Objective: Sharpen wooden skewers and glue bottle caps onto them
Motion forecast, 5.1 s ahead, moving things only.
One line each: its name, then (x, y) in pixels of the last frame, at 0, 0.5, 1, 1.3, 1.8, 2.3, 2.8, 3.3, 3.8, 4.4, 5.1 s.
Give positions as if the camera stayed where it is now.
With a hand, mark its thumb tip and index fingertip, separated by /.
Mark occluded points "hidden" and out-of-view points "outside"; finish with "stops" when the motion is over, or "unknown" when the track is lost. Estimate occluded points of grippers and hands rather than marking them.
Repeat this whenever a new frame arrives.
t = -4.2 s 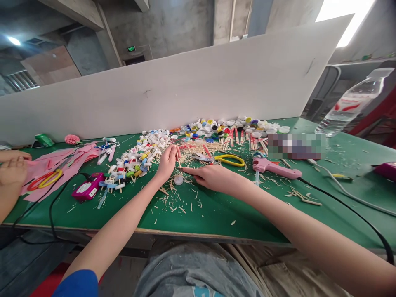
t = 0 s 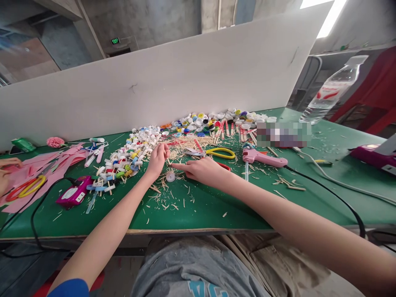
right hand: (187, 170)/(173, 164) (189, 174)/(174, 167) (194, 169)/(179, 162) (192, 169)/(176, 162) (194, 168)/(174, 161) (189, 171)/(173, 163) (195, 174)/(181, 167) (189, 170)/(174, 164) (189, 172)/(173, 164) (196, 175)/(182, 170) (189, 169)/(173, 162)

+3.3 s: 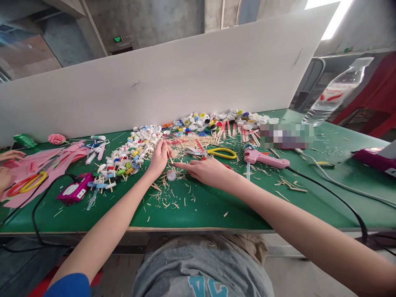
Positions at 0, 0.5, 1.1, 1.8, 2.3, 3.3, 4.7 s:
right hand: (190, 170)/(176, 163) (190, 171)/(175, 163) (197, 175)/(183, 169) (190, 169)/(174, 161) (191, 172)/(177, 164) (192, 169)/(176, 162) (190, 172)/(176, 164)

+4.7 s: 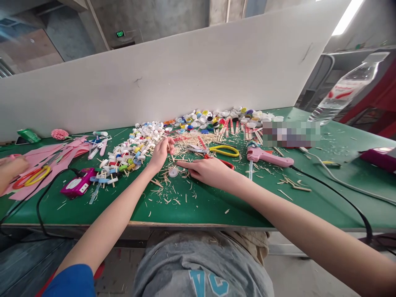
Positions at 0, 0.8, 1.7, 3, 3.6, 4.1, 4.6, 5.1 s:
right hand: (192, 169)/(178, 161) (191, 166)/(175, 158) (197, 172)/(182, 166) (192, 167)/(178, 159) (196, 164)/(176, 157) (190, 167)/(176, 159) (199, 167)/(185, 161) (198, 165)/(185, 157)

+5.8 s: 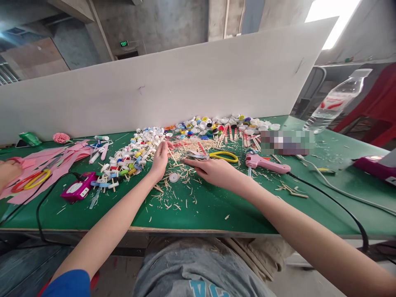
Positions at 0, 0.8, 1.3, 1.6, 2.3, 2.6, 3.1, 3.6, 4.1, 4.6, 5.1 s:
wooden skewer with white bottle cap: (172, 168) (173, 167) (172, 167) (170, 168) (171, 169) (171, 169) (172, 170) (173, 161) (180, 162) stops
left hand: (166, 141)/(172, 147) (174, 143)/(173, 153) (174, 152)/(171, 161) (170, 151)/(167, 159) (171, 154)/(168, 163) (171, 154)/(167, 163) (175, 156)/(171, 164) (167, 151)/(167, 155) (173, 154)/(168, 157) (176, 157)/(171, 161) (175, 157)/(171, 162)
right hand: (198, 168)/(185, 159) (193, 169)/(190, 166) (195, 169)/(192, 169) (194, 171)/(193, 172) (193, 172)/(192, 172) (193, 173)/(190, 173) (192, 171)/(190, 172) (188, 172)/(187, 164) (187, 168)/(191, 161) (189, 168)/(191, 160) (189, 165)/(191, 158)

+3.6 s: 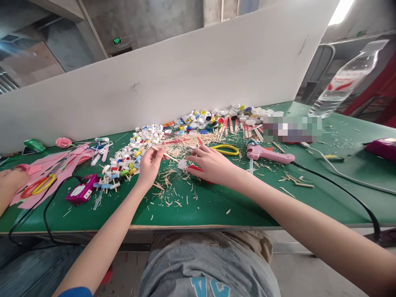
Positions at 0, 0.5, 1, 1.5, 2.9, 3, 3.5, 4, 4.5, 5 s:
wooden skewer with white bottle cap: (172, 158) (179, 158) (181, 159) (180, 158) (180, 159) (181, 159) (184, 158) (185, 157) (193, 149) (188, 147)
left hand: (164, 148)/(165, 152) (170, 151)/(166, 155) (174, 154)/(170, 159) (173, 154)/(169, 159) (172, 154)/(170, 159) (173, 155)/(171, 159) (177, 163)/(178, 162) (176, 163)/(177, 162) (169, 158)/(170, 160) (169, 157)/(168, 162)
right hand: (187, 169)/(186, 160) (186, 164)/(191, 157) (188, 164)/(190, 156) (188, 161)/(190, 154) (187, 164)/(191, 157) (188, 162)/(192, 155) (191, 160)/(193, 152) (191, 160)/(193, 151) (194, 158)/(199, 147) (219, 160)/(215, 155)

